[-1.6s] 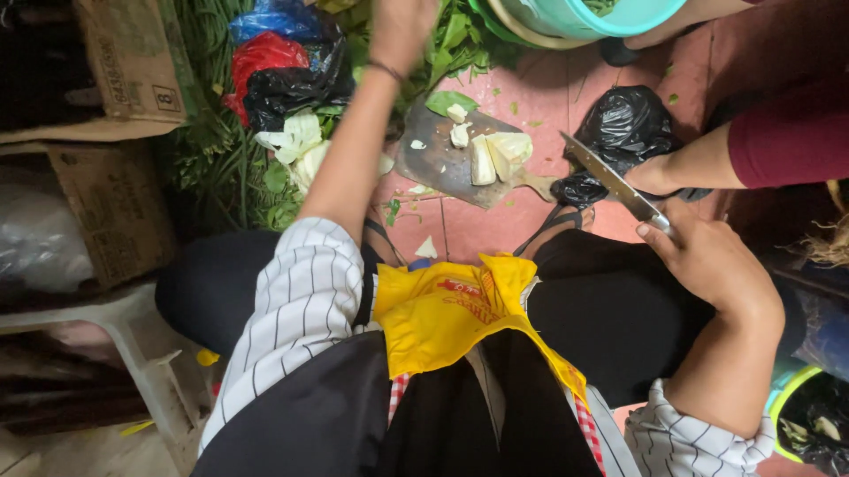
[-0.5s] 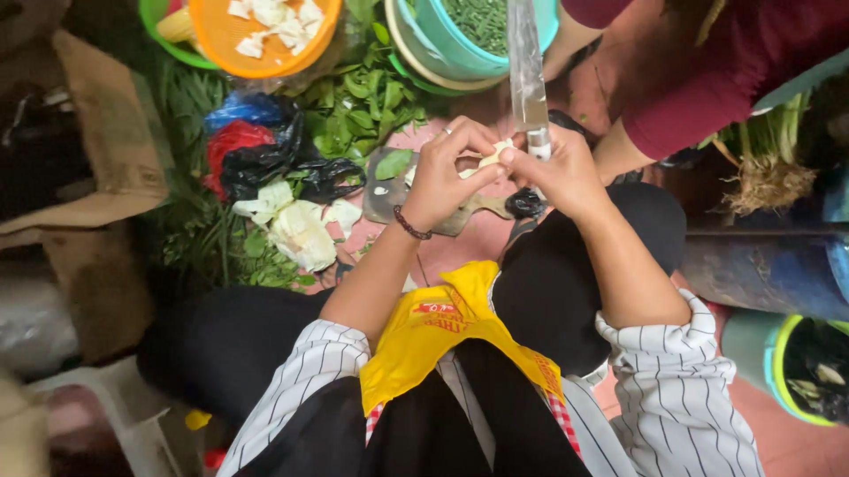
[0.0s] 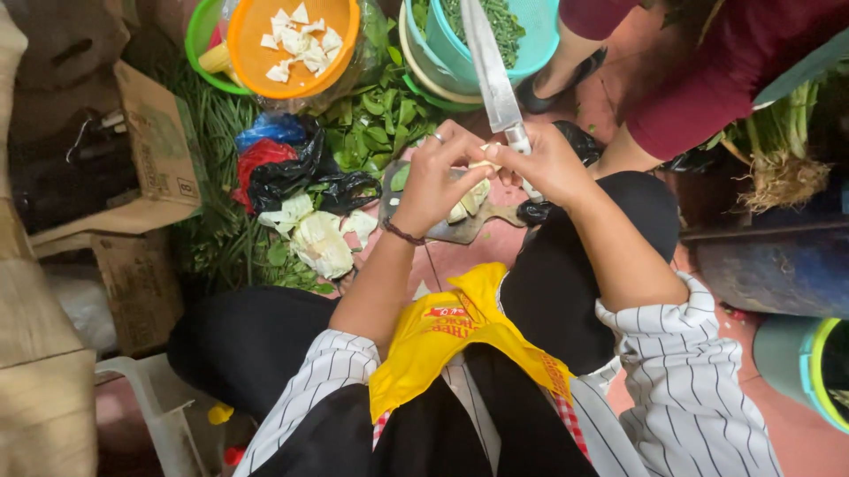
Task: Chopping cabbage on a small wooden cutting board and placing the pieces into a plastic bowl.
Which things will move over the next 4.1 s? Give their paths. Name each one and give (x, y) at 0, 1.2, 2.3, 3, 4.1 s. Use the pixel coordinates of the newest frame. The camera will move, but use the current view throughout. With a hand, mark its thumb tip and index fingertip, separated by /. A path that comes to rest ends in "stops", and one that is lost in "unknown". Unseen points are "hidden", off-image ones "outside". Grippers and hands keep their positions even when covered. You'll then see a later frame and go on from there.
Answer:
kitchen knife: (497, 90) (505, 93) (491, 115) (521, 132) (515, 72)
small cabbage chunk: (401, 184) (401, 184) (401, 184) (435, 165) (471, 110)
left hand: (491, 170)/(482, 158) (475, 156)/(482, 143) (369, 96)/(380, 99) (452, 185)/(443, 171) (482, 126)/(483, 112)
right hand: (490, 153)/(494, 161) (498, 147)/(498, 147) (497, 151)/(499, 137) (517, 155)/(518, 144) (494, 107)/(498, 111)

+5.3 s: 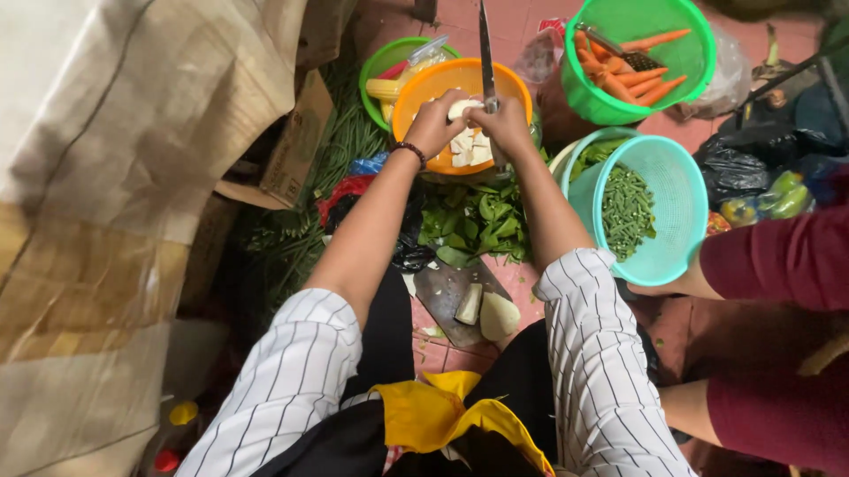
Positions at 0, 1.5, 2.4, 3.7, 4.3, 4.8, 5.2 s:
kitchen knife: (487, 73) (509, 60) (511, 52) (504, 55) (499, 57) (487, 62) (492, 64)
small cabbage chunk: (464, 109) (463, 77) (458, 77) (464, 72) (467, 83) (465, 85) (451, 88)
left hand: (466, 117)/(464, 94) (469, 85)/(467, 69) (463, 74)/(455, 51) (465, 85)/(466, 55) (463, 96)/(467, 70) (468, 104)/(473, 67) (448, 90)/(450, 70)
right hand: (469, 113)/(473, 107) (481, 70)/(482, 78) (482, 67)/(485, 78) (481, 84)/(480, 65) (484, 92)/(482, 79) (470, 97)/(480, 80) (471, 97)/(469, 86)

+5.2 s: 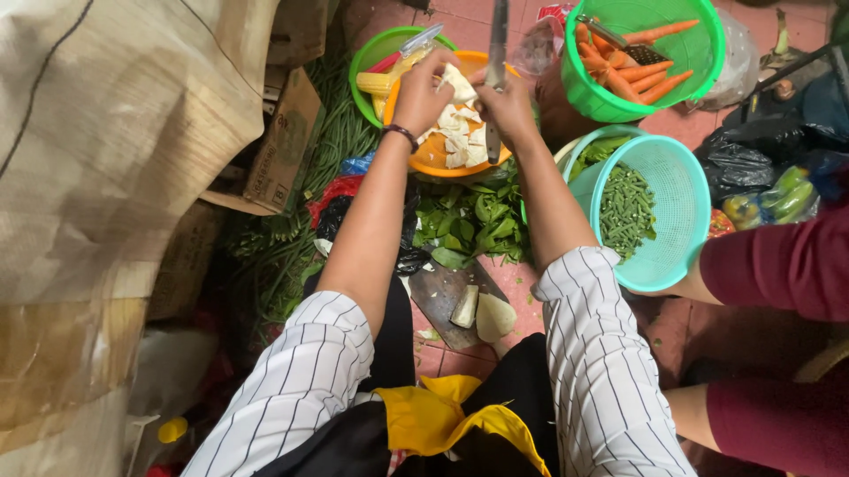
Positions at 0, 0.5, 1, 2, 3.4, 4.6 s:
kitchen knife: (497, 56) (458, 68) (467, 68) (467, 71) (417, 64) hidden
orange plastic bowl: (451, 114) (451, 114) (451, 114) (451, 114) (451, 114) (437, 132)
small cabbage chunk: (458, 85) (452, 101) (452, 100) (456, 108) (426, 59) hidden
left hand: (451, 84)/(453, 62) (449, 102)/(453, 85) (442, 98)/(452, 83) (443, 101)/(459, 85) (411, 68)/(403, 56) (388, 148)/(373, 134)
right hand: (475, 92)/(473, 79) (454, 109)/(461, 96) (461, 104)/(457, 92) (466, 113)/(463, 104) (438, 99)/(442, 66) (535, 122)/(544, 140)

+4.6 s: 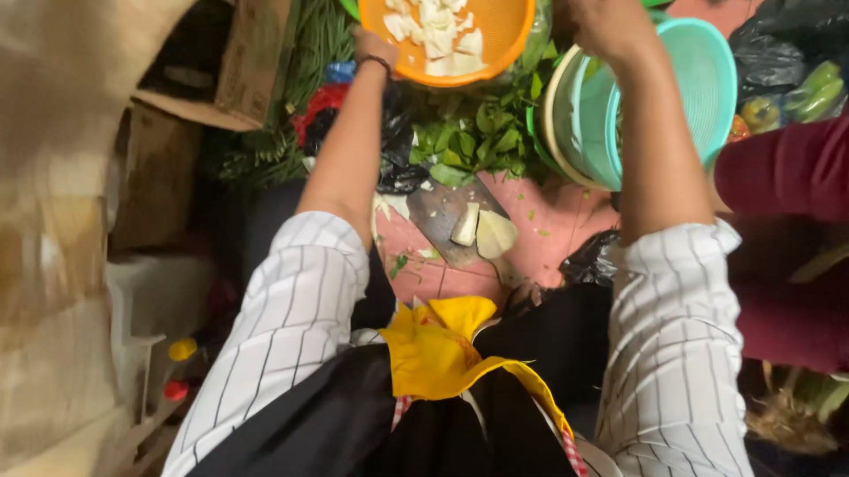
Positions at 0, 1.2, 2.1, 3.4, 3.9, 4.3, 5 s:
kitchen knife: hidden (537, 250) (513, 233) (512, 160) (465, 197) (494, 131) (477, 117)
orange plastic bowl: (447, 19) (390, 152) stops
cabbage wedge: (466, 224) (489, 225) (493, 278) (438, 231) (431, 224) (422, 193) (412, 197)
left hand: (388, 44)/(370, 26) (478, 226)/(482, 211) (483, 273)/(492, 244) (458, 230)/(458, 156) (450, 223)/(442, 160) (436, 177)/(421, 137) (417, 176)/(413, 147)
right hand: outside/(576, 19) (531, 279)/(540, 266) (499, 268)/(511, 248) (461, 230)/(484, 205) (465, 221)/(469, 200) (468, 187)/(467, 174) (455, 174)/(451, 153)

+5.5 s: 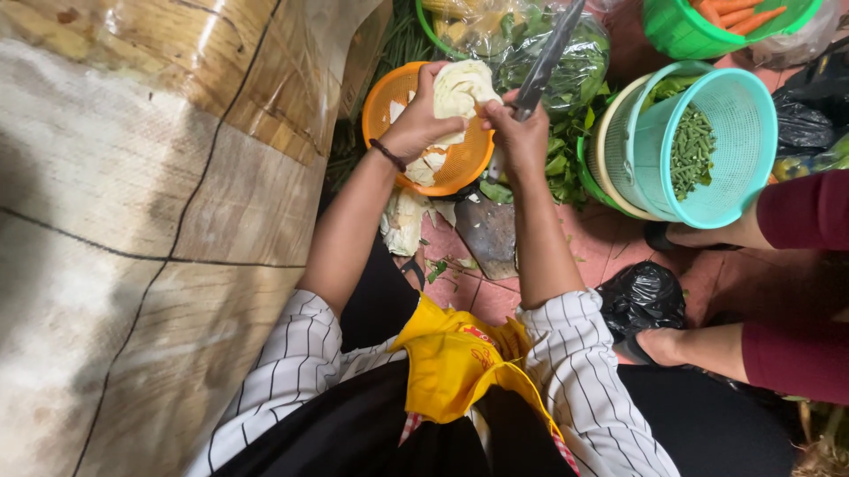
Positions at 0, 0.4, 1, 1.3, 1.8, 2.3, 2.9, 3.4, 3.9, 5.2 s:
kitchen knife: (545, 66) (541, 77) (510, 88) (538, 102) (518, 87) (549, 99) (551, 182) (553, 223) (485, 239) (489, 245)
cabbage wedge: (462, 95) (473, 93) (467, 115) (477, 116) (476, 105) (431, 75) (456, 90) (501, 208) (459, 216) (483, 230)
torn cabbage leaf piece: hidden hidden hidden hidden hidden (497, 129) (513, 177) (523, 192) (534, 206) (534, 206)
left hand: (463, 121)/(451, 66) (468, 95)/(459, 63) (482, 109)/(457, 89) (482, 105)/(471, 86) (476, 94)/(465, 82) (413, 50)/(431, 55) (455, 83)/(455, 75) (493, 212)/(483, 190) (451, 219)/(441, 206) (473, 238)/(466, 221)
right hand: (489, 103)/(505, 93) (481, 113)/(510, 94) (469, 143)/(484, 118) (481, 141)/(494, 123) (473, 131)/(497, 102) (492, 123)/(507, 105) (503, 174)/(514, 167) (546, 234)/(559, 227) (493, 255)/(489, 266) (490, 267)/(489, 270)

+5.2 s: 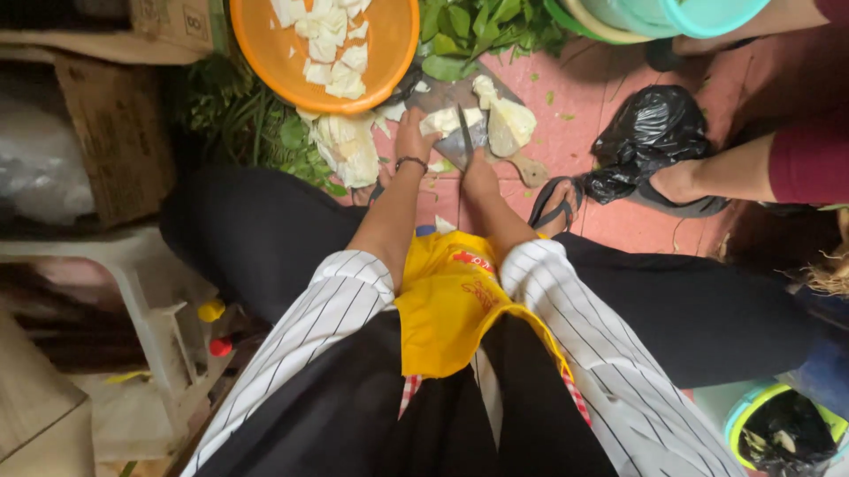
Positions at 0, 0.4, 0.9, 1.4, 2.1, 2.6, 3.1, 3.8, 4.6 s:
kitchen knife: (464, 133) (453, 141) (448, 135) (453, 132) (458, 127) (450, 141) (445, 142) (579, 179) (760, 179)
cabbage wedge: (448, 121) (449, 122) (451, 120) (443, 118) (439, 118) (441, 116) (440, 124) (474, 126) (484, 127)
left hand: (441, 135)/(425, 118) (446, 137)/(430, 116) (445, 135)/(431, 115) (436, 125)/(420, 117) (431, 123)/(411, 115) (434, 120)/(414, 115) (434, 127)/(414, 120) (472, 141)/(473, 112) (476, 133)/(482, 105)
right hand: (473, 159)/(475, 161) (463, 168)/(466, 165) (460, 154)/(460, 159) (466, 158)/(466, 154) (473, 160)/(476, 151) (463, 167)/(465, 158) (461, 166)/(460, 156) (605, 221)/(608, 213) (749, 230)/(769, 232)

